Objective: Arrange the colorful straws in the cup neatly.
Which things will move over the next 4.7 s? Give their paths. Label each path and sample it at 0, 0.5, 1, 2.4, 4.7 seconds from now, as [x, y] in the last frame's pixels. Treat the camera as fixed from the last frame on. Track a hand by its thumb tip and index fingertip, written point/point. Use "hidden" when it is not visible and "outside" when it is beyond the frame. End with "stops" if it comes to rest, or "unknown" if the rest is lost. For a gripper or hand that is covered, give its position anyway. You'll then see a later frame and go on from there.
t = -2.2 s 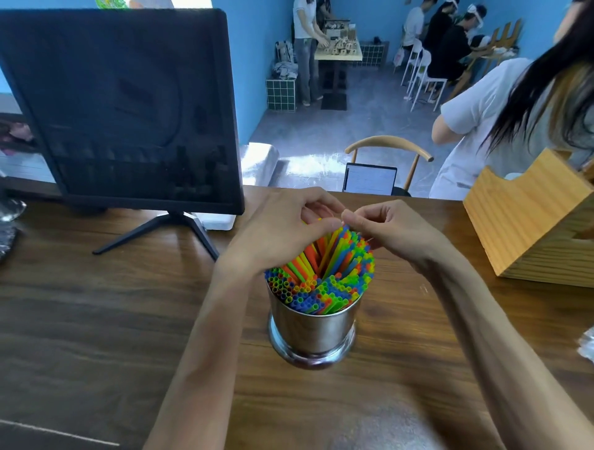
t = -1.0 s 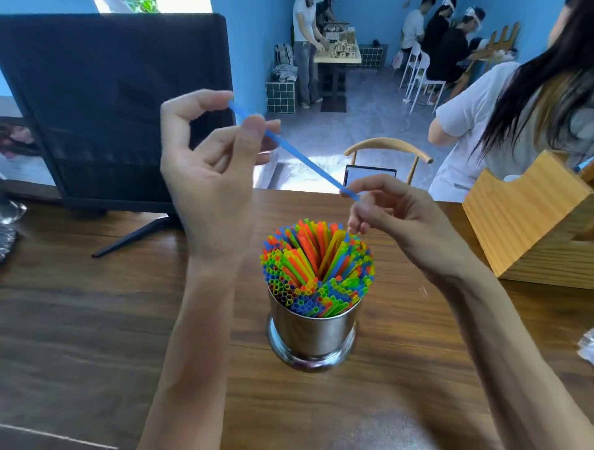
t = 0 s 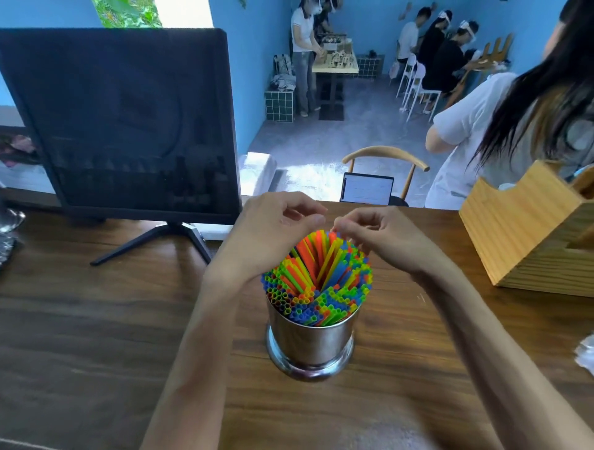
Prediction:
blue straw: hidden [348, 222] [343, 226] [337, 234] hidden
left hand: [321, 215]/[325, 212] [345, 226]/[342, 222] [334, 232]/[332, 223] [335, 260]/[345, 224] [223, 151]/[233, 153]
right hand: [334, 223]/[334, 238] [348, 186]/[342, 192] [346, 254]/[355, 244] [359, 200]/[351, 168] [361, 223]/[349, 206]

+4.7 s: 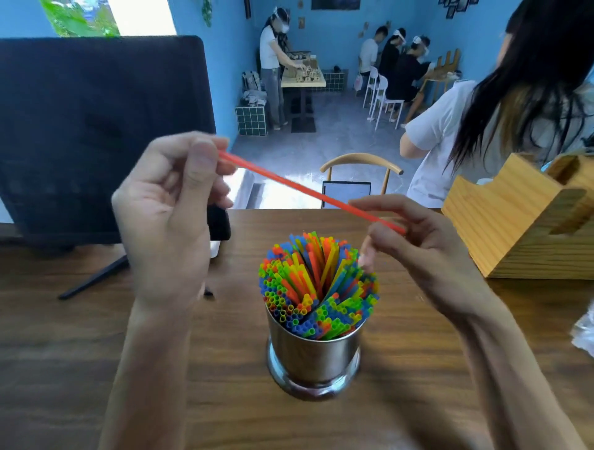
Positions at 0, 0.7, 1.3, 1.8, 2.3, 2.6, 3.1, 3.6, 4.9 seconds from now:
orange-red straw: [311, 192] [314, 262] hidden hidden hidden hidden hidden hidden hidden
left hand: [213, 157]/[223, 160] [293, 230]/[301, 221] [304, 237]/[309, 225] [313, 263]/[311, 242] [331, 298]/[327, 265] [325, 337]/[331, 279] [295, 272]/[303, 263] [285, 263]/[304, 252] [292, 268]/[307, 252]
right hand: [368, 223]/[353, 206] [319, 260]/[319, 263] [325, 270]/[311, 246] [344, 253]/[327, 236] [346, 288]/[339, 253] [348, 283]/[338, 251] [358, 259]/[348, 241] [372, 246]/[358, 241] [348, 225]/[341, 243]

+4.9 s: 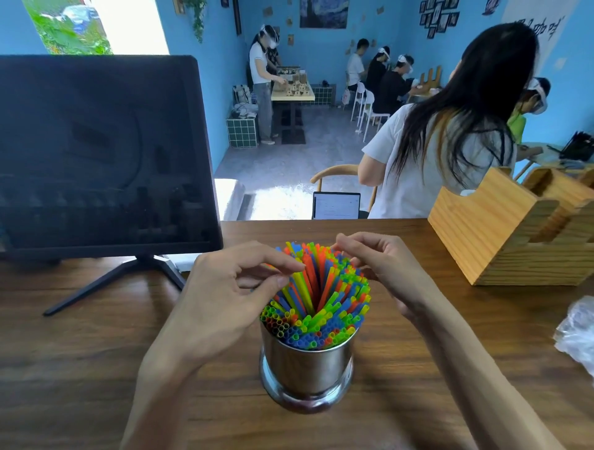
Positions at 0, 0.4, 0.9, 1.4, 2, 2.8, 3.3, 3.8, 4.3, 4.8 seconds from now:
yellow straw: hidden hidden hidden [285, 167] [339, 253] hidden hidden hidden hidden hidden
blue straw: hidden hidden hidden hidden hidden [335, 194] [312, 291] hidden hidden hidden
orange-red straw: hidden hidden hidden hidden hidden hidden hidden [301, 255] [303, 177] [344, 241]
left hand: [285, 279]/[300, 263] [259, 230]/[263, 223] [290, 231]/[289, 238] [217, 124]/[226, 126] [300, 234]/[297, 241] [276, 211]/[278, 199] [292, 245]/[291, 249] [293, 219]/[298, 219] [229, 171]/[228, 164] [287, 232]/[293, 231]
right hand: [340, 236]/[333, 254] [310, 231]/[313, 238] [303, 233]/[308, 249] [343, 189]/[336, 198] [330, 223]/[331, 185] [401, 170]/[393, 165] [306, 265]/[312, 264] [318, 238]/[315, 237] [388, 177]/[373, 176] [345, 195]/[357, 181]

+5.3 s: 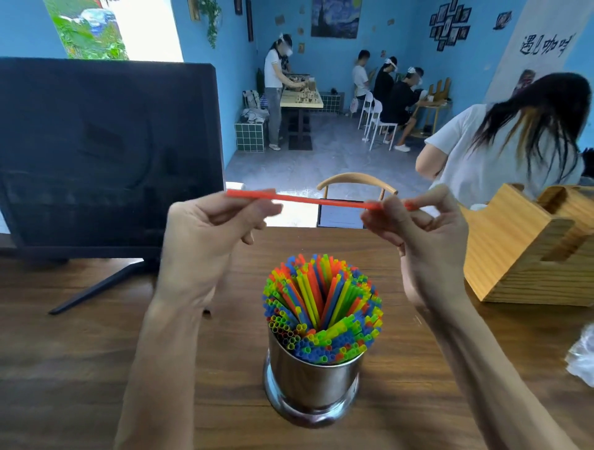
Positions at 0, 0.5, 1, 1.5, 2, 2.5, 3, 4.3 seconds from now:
orange-red straw: [318, 201] [298, 248] [306, 293] hidden hidden hidden hidden hidden
orange-red straw: hidden hidden [328, 231] [306, 195] [292, 255] [305, 305] hidden hidden
left hand: [268, 203]/[271, 191] [310, 229]/[300, 183] [312, 238]/[311, 226] [252, 199]/[252, 194] [299, 216]/[289, 181] [310, 283]/[310, 274] [311, 283]/[310, 274] [232, 161]/[249, 147]
right hand: [395, 198]/[410, 206] [298, 249]/[298, 252] [325, 183]/[318, 186] [398, 174]/[384, 179] [318, 251]/[312, 255] [310, 254]/[311, 262] [315, 261]/[314, 264] [318, 274]/[321, 260]

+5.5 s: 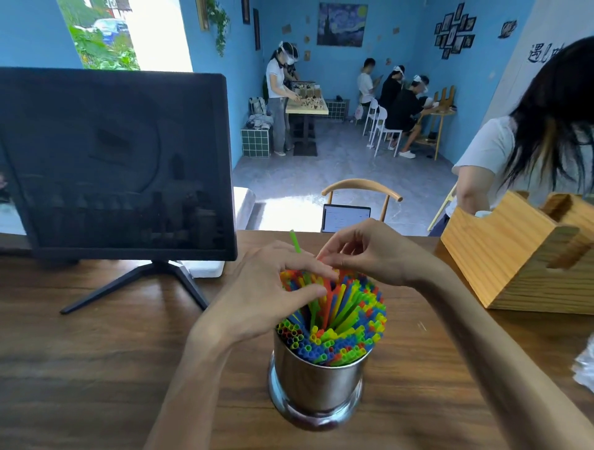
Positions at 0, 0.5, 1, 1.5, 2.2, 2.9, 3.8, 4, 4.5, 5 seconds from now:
small bunch of orange and yellow straws: hidden hidden [339, 235] [353, 147] [309, 248] hidden hidden hidden hidden hidden
orange-red straw: hidden hidden hidden hidden hidden hidden [386, 213] [355, 251] hidden hidden
left hand: [325, 289]/[336, 266] [327, 269]/[333, 255] [330, 244]/[343, 238] [292, 200]/[296, 207] [319, 215]/[313, 185] [328, 268]/[331, 252] [314, 272]/[321, 258] [304, 264]/[306, 256] [291, 256]/[288, 273] [283, 244]/[291, 243]
right hand: [322, 259]/[320, 261] [318, 255]/[319, 261] [334, 181]/[336, 180] [413, 90]/[418, 85] [314, 263]/[322, 263] [327, 241]/[326, 244] [421, 173]/[402, 173] [351, 228]/[381, 185] [361, 222]/[338, 256] [368, 221]/[343, 255]

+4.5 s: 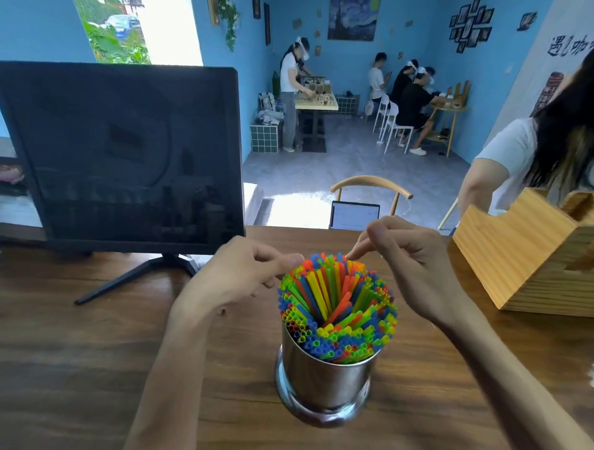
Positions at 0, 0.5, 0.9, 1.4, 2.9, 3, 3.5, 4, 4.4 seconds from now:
yellow straw: hidden [305, 265] [300, 257] [303, 270] [363, 258] hidden hidden hidden hidden
orange-red straw: hidden hidden hidden hidden hidden hidden [313, 209] [427, 223] hidden
left hand: [301, 252]/[298, 269] [294, 240]/[302, 239] [305, 231]/[298, 224] [306, 271]/[301, 253] [331, 245]/[329, 244] [335, 251]/[333, 255] [255, 134]/[271, 140] [327, 290]/[328, 292] [318, 249]/[322, 245]
right hand: [374, 218]/[350, 253] [381, 217]/[354, 251] [367, 215]/[343, 247] [370, 219]/[349, 250] [357, 242]/[368, 214] [352, 255]/[352, 254] [352, 236]/[346, 203] [471, 173]/[457, 174] [336, 271]/[336, 274]

